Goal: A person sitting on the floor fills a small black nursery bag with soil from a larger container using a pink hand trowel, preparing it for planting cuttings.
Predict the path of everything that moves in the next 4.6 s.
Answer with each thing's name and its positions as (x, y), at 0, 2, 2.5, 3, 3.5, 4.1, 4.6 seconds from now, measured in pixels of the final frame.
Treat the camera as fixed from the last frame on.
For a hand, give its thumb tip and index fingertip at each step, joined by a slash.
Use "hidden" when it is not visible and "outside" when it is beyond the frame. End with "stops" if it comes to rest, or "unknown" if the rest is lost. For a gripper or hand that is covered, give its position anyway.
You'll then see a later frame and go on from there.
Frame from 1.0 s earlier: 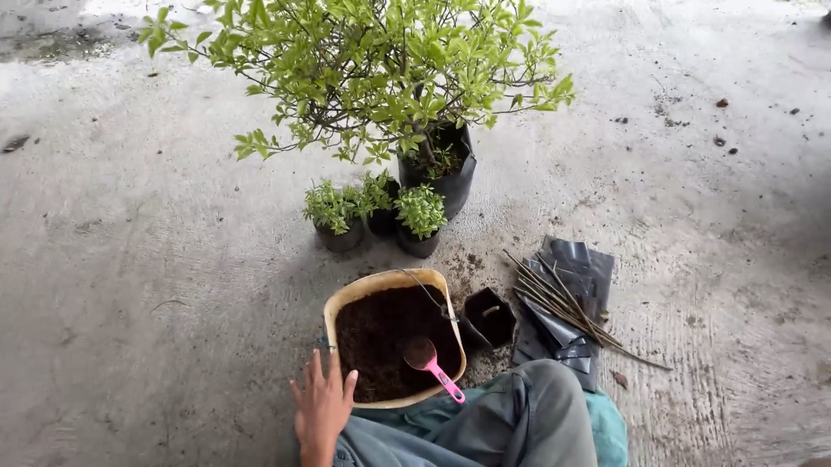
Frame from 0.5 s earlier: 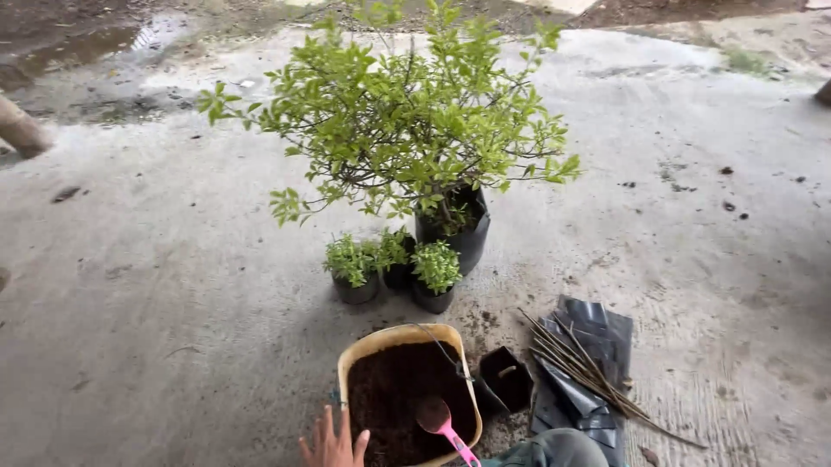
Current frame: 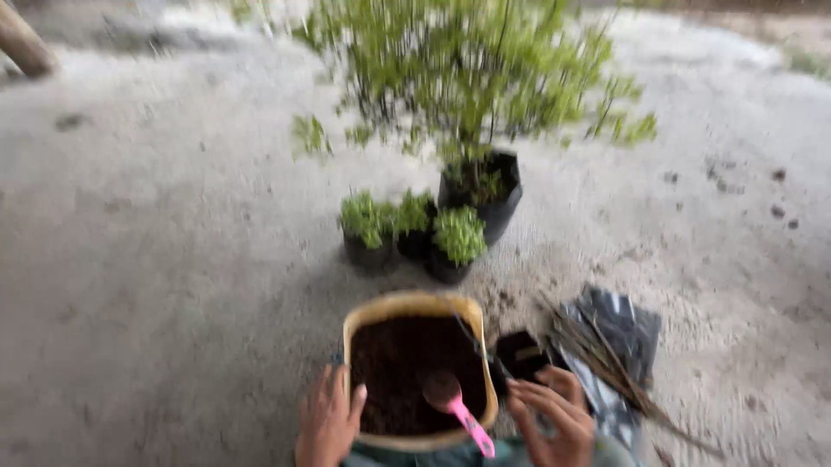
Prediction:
pink hand trowel: (454, 403) (454, 403) (454, 403) (429, 401) (438, 368) (388, 380) (389, 377)
right hand: (510, 407)/(511, 400) outside (530, 439)/(537, 418) (418, 426)/(425, 401) (432, 385)/(443, 370) (395, 377)/(395, 391) (392, 378)/(399, 397)

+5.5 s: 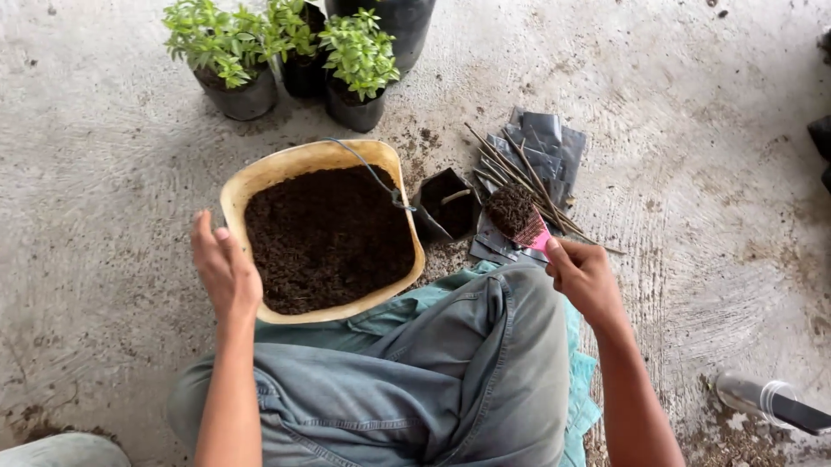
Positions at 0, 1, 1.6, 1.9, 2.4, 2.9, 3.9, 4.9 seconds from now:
pink hand trowel: (531, 231) (467, 220) (478, 213) (485, 210) (473, 227) (487, 221) (473, 191) (463, 220)
left hand: (213, 227)/(206, 212) (466, 198)/(468, 173) (472, 184)/(473, 175) (473, 187)/(474, 183) (473, 184)/(472, 182) (469, 182)/(467, 181) stops
right hand: (547, 241)/(537, 270) (473, 240)/(475, 227) (485, 217)/(487, 210) (496, 212)/(497, 209) (484, 233)/(480, 231) (501, 226)/(502, 224) (486, 198)/(480, 196) (475, 224)/(474, 221)

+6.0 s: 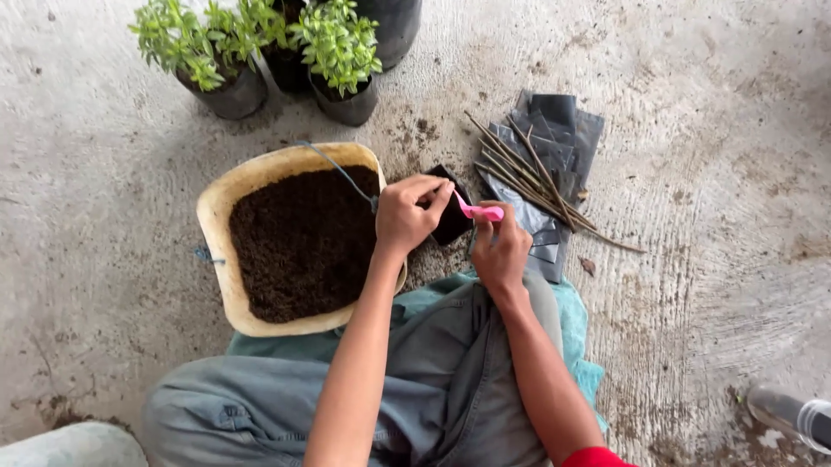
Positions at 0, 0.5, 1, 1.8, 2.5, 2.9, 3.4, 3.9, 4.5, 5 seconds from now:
pink hand trowel: (471, 210) (454, 180) (454, 182) (468, 191) (458, 180) (452, 175) (461, 183) (472, 224) (452, 226) (451, 226)
right hand: (478, 211)/(476, 205) (472, 181)/(468, 179) (470, 183)/(463, 180) (478, 191)/(477, 188) (467, 180)/(460, 184) (458, 169)/(457, 177) (471, 181)/(469, 174) (480, 225)/(474, 218) (466, 231)/(454, 227) (462, 228)/(452, 224)

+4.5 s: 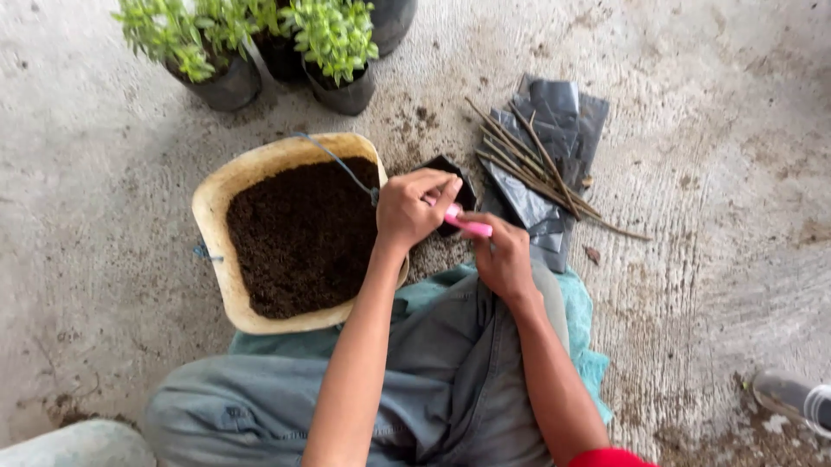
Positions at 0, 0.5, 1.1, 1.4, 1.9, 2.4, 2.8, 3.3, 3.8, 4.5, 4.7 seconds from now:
pink hand trowel: (454, 218) (453, 218) (476, 197) (469, 185) (493, 179) (475, 252) (357, 236) (344, 194) (246, 200) (281, 261) (278, 284)
left hand: (456, 180)/(457, 180) (456, 182)/(455, 180) (456, 179)/(456, 180) (457, 177)/(455, 177) (453, 175)/(452, 171) (163, 227)/(149, 216) (190, 205)/(197, 209) (164, 206)/(208, 202) (155, 213)/(214, 205) (153, 211)/(206, 199) (156, 210)/(205, 201)
right hand: (469, 223)/(456, 219) (465, 220)/(454, 216) (476, 195)/(473, 189) (479, 183)/(471, 183) (532, 187)/(529, 174) (515, 263)/(533, 271) (366, 253)/(372, 236) (352, 205)/(364, 205) (262, 192)/(270, 195) (310, 255)/(292, 255) (306, 274)/(287, 272)

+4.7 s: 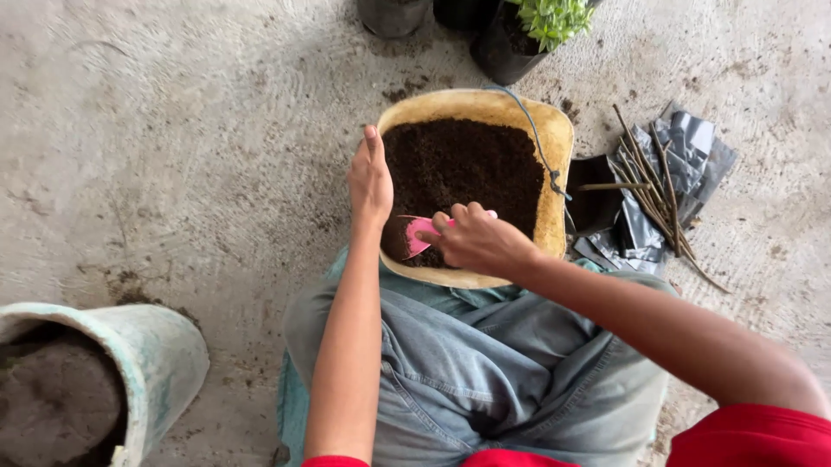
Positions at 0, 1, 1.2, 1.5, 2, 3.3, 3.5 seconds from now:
pink hand trowel: (419, 233) (476, 226) (480, 220) (518, 188) (502, 179) (465, 181) (476, 189)
left hand: (366, 124)/(375, 130) (372, 124)/(375, 129) (375, 128)/(377, 131) (381, 136)/(382, 139) (369, 132)/(374, 135) (363, 141)/(384, 145) (362, 143)/(378, 142)
right hand: (451, 232)/(432, 225) (508, 240)/(494, 222) (507, 239)/(497, 215) (525, 223)/(531, 198) (513, 198)/(515, 198) (482, 184)/(476, 199) (494, 194)/(490, 214)

